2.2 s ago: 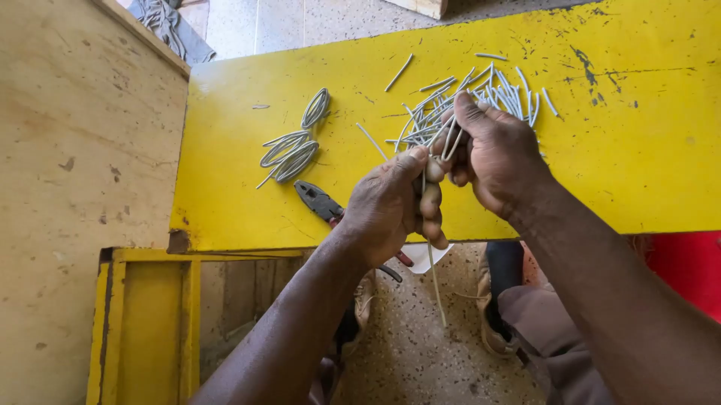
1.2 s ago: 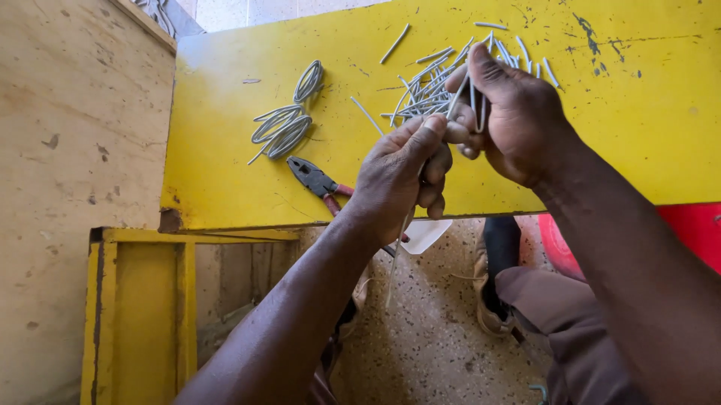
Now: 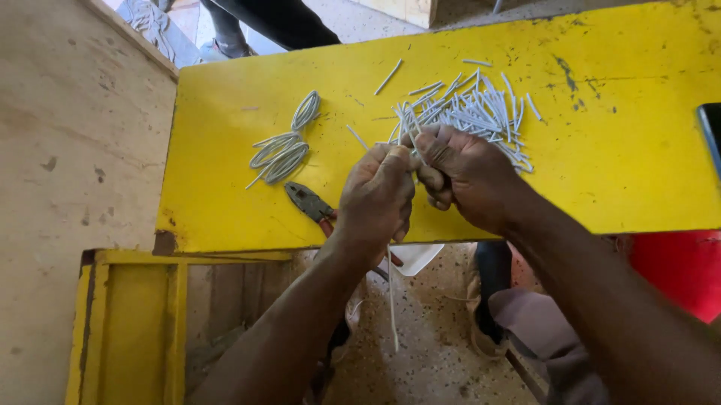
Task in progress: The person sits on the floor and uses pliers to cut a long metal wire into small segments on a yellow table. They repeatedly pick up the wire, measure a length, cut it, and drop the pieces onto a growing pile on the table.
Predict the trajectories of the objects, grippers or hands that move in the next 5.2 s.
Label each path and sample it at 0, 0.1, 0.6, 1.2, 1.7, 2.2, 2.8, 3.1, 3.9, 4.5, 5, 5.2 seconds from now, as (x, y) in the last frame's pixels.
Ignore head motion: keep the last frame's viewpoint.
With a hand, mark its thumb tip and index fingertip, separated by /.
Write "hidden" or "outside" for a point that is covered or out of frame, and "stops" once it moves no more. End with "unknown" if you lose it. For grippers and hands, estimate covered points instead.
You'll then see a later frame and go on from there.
long gray metal wire: (401, 141) (394, 140) (378, 137) (393, 152) (384, 165) (384, 164) (420, 188) (416, 189) (415, 241) (390, 222) (385, 219) (325, 178)
left hand: (404, 151)/(415, 165) (393, 154)/(408, 165) (382, 151)/(401, 158) (385, 168)/(407, 175) (388, 181)/(399, 187) (364, 155)/(401, 186) (408, 190)/(424, 213) (405, 192)/(425, 213) (413, 246)/(405, 256) (378, 222)/(400, 235) (382, 223)/(402, 226) (331, 177)/(339, 174)
right hand: (422, 134)/(416, 150) (420, 137)/(416, 147) (451, 109)/(422, 97) (452, 114)/(433, 142) (474, 92)/(438, 122) (460, 103)/(434, 148) (455, 100)/(455, 157) (469, 97)/(449, 160) (464, 217)/(514, 237) (449, 177)/(459, 202) (441, 173)/(468, 193) (453, 120)/(491, 103)

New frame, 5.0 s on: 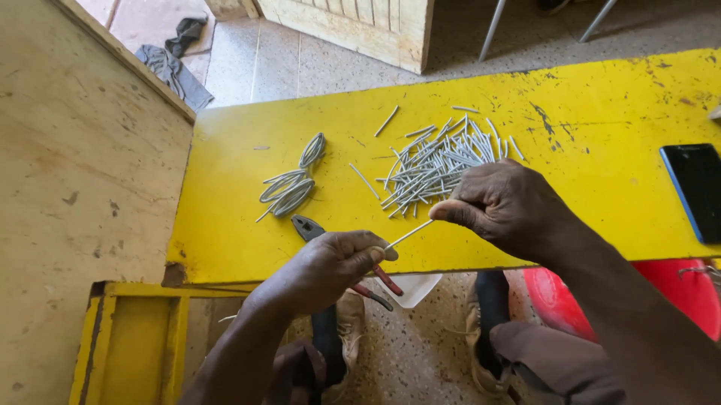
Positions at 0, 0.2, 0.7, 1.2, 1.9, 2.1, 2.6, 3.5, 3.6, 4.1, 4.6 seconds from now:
long gray metal wire: (385, 249) (329, 210) (307, 222) (289, 244) (268, 252) (267, 254) (251, 249) (232, 245) (232, 241) (246, 251) (263, 241)
red-handled pliers: (321, 241) (321, 241) (374, 250) (467, 228) (421, 234) (398, 221) (385, 233) (380, 220) (380, 216) (375, 210) (397, 205)
left hand: (383, 252)/(400, 256) (335, 210)/(342, 207) (341, 199)/(335, 198) (358, 220)/(371, 212) (358, 183)/(359, 178) (357, 180)/(358, 178) (354, 181)/(352, 196) (370, 178)/(366, 199) (368, 180)/(365, 200) (360, 175)/(365, 180) (355, 191)/(372, 174)
right hand: (435, 206)/(460, 224) (444, 160)/(477, 146) (402, 269)/(406, 253) (454, 255)/(447, 241) (448, 271)/(411, 237) (436, 266)/(399, 233) (434, 272)/(397, 240) (399, 239)/(408, 228) (390, 231)/(392, 222) (380, 228)/(381, 248) (396, 224)/(393, 237)

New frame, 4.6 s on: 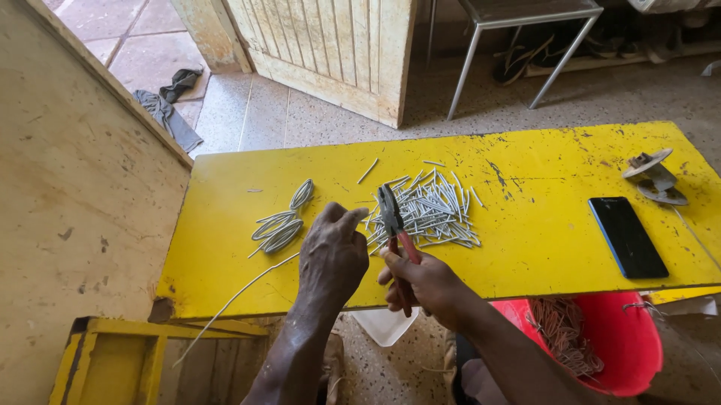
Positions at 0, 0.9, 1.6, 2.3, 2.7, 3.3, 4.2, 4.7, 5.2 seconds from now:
long gray metal wire: (270, 269) (290, 276) (284, 249) (287, 238) (287, 243) (303, 260) (302, 243) stops
left hand: (354, 227)/(368, 213) (349, 226)/(354, 218) (379, 213)/(378, 222) (384, 209)/(379, 217) (374, 211)/(371, 216) (357, 215)/(367, 203) (368, 215)/(367, 218) (374, 214)/(372, 227) (374, 209)/(371, 221)
right hand: (388, 256)/(384, 269) (397, 254)/(397, 257) (395, 264)/(393, 264) (377, 255)/(380, 276) (381, 260)/(383, 277) (399, 270)/(392, 269) (394, 277)/(390, 267) (393, 272)/(394, 268) (381, 252)/(389, 279)

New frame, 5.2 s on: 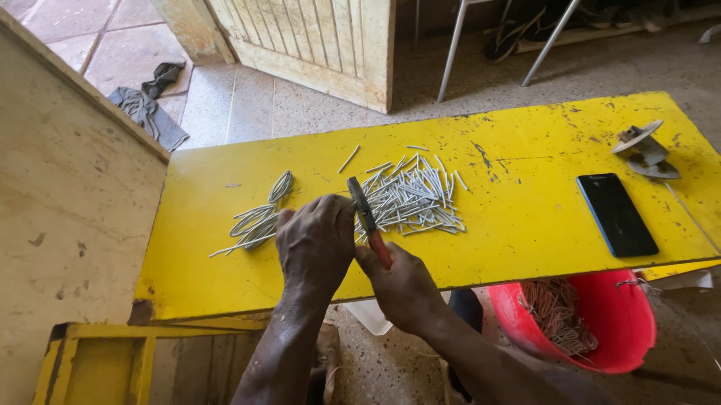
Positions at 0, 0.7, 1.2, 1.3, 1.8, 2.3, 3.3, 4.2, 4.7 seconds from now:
long gray metal wire: (279, 234) (291, 241) (312, 234) (309, 234) (316, 215) (308, 221) (316, 228) (340, 203) (336, 199)
red-handled pliers: (370, 227) (390, 226) (394, 234) (393, 230) (415, 207) (383, 235) (381, 229) (383, 218) (389, 228)
left hand: (350, 198)/(349, 211) (343, 215)/(348, 195) (337, 215)/(344, 207) (336, 201)/(345, 196) (328, 201)/(338, 190) (343, 197)/(344, 203) (357, 199)/(358, 204) (343, 204)/(356, 190) (323, 218)/(334, 200)
right hand: (361, 242)/(373, 269) (374, 237)/(375, 265) (389, 237)/(374, 260) (387, 246)/(376, 250) (405, 257)/(407, 244) (398, 283)/(370, 258) (372, 252)/(377, 252) (373, 237)/(369, 257) (382, 245)/(378, 252)

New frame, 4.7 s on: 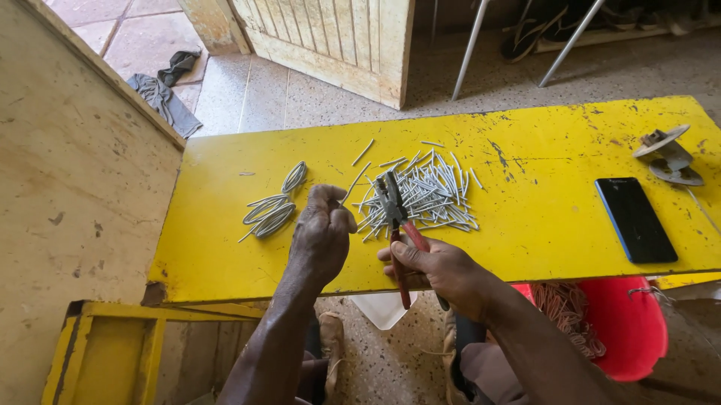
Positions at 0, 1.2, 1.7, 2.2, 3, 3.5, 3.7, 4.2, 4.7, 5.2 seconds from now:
long gray metal wire: (348, 194) (354, 217) (360, 205) (357, 211) (362, 209) (363, 204) (360, 207) (358, 193) hidden hidden
red-handled pliers: (400, 225) (338, 233) (372, 220) (375, 222) (410, 221) (387, 228) (363, 224) (388, 217) (510, 168) (605, 290)
coiled gray wire bundle: (269, 214) (269, 214) (269, 214) (269, 214) (269, 214) (269, 214) (269, 214) (269, 214) (269, 214) (294, 272)
left hand: (334, 212)/(346, 195) (365, 213)/(365, 205) (351, 201)/(363, 202) (368, 206)/(371, 203) (368, 211)/(376, 206) (366, 200)/(366, 198) (366, 200)/(363, 204) (352, 209)/(357, 179) (319, 204)/(329, 184) (287, 271)/(278, 242)
right hand: (393, 242)/(387, 248) (383, 258)/(388, 248) (393, 244)/(395, 246) (389, 251)/(393, 252) (387, 246)/(392, 261) (367, 245)/(368, 264) (380, 244)/(385, 259) (389, 240)/(382, 242) (467, 207)/(477, 189) (550, 283)/(558, 266)

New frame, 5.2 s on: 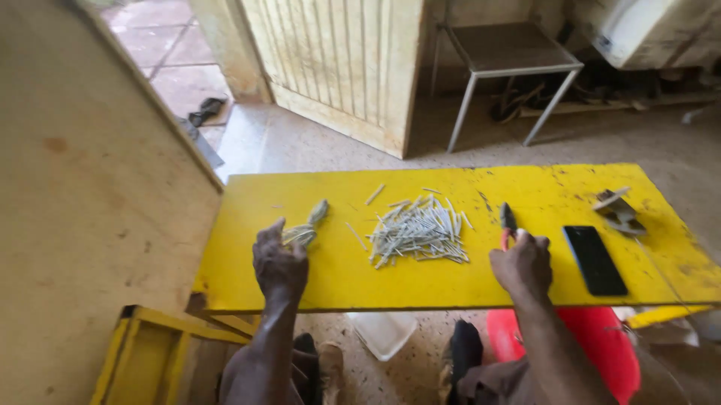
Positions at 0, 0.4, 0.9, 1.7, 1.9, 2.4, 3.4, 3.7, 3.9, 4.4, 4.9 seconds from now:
red-handled pliers: (508, 228) (517, 271) (544, 402) stops
coiled gray wire bundle: (297, 236) (298, 255) (290, 261) (388, 336) (385, 334) (382, 325) (389, 346) (391, 334) (391, 337) (399, 366) hidden
left hand: (290, 243)/(283, 221) (301, 263)/(296, 257) (296, 264)/(289, 270) (379, 338)/(378, 336) (390, 339)/(373, 343) (375, 344)/(367, 343) (387, 355)/(388, 321) (378, 337)/(384, 315) (376, 329)/(385, 317) (387, 357)/(397, 321) (390, 346)/(378, 347)
right hand: (501, 255)/(510, 244) (504, 260)/(517, 240) (426, 325)/(419, 312) (389, 296)/(384, 295) (389, 294)/(380, 296) (383, 301)/(378, 304) (390, 307)/(391, 318) (389, 315)/(388, 311) (387, 325)/(392, 297) (392, 324)/(388, 336) (369, 353)/(364, 371)

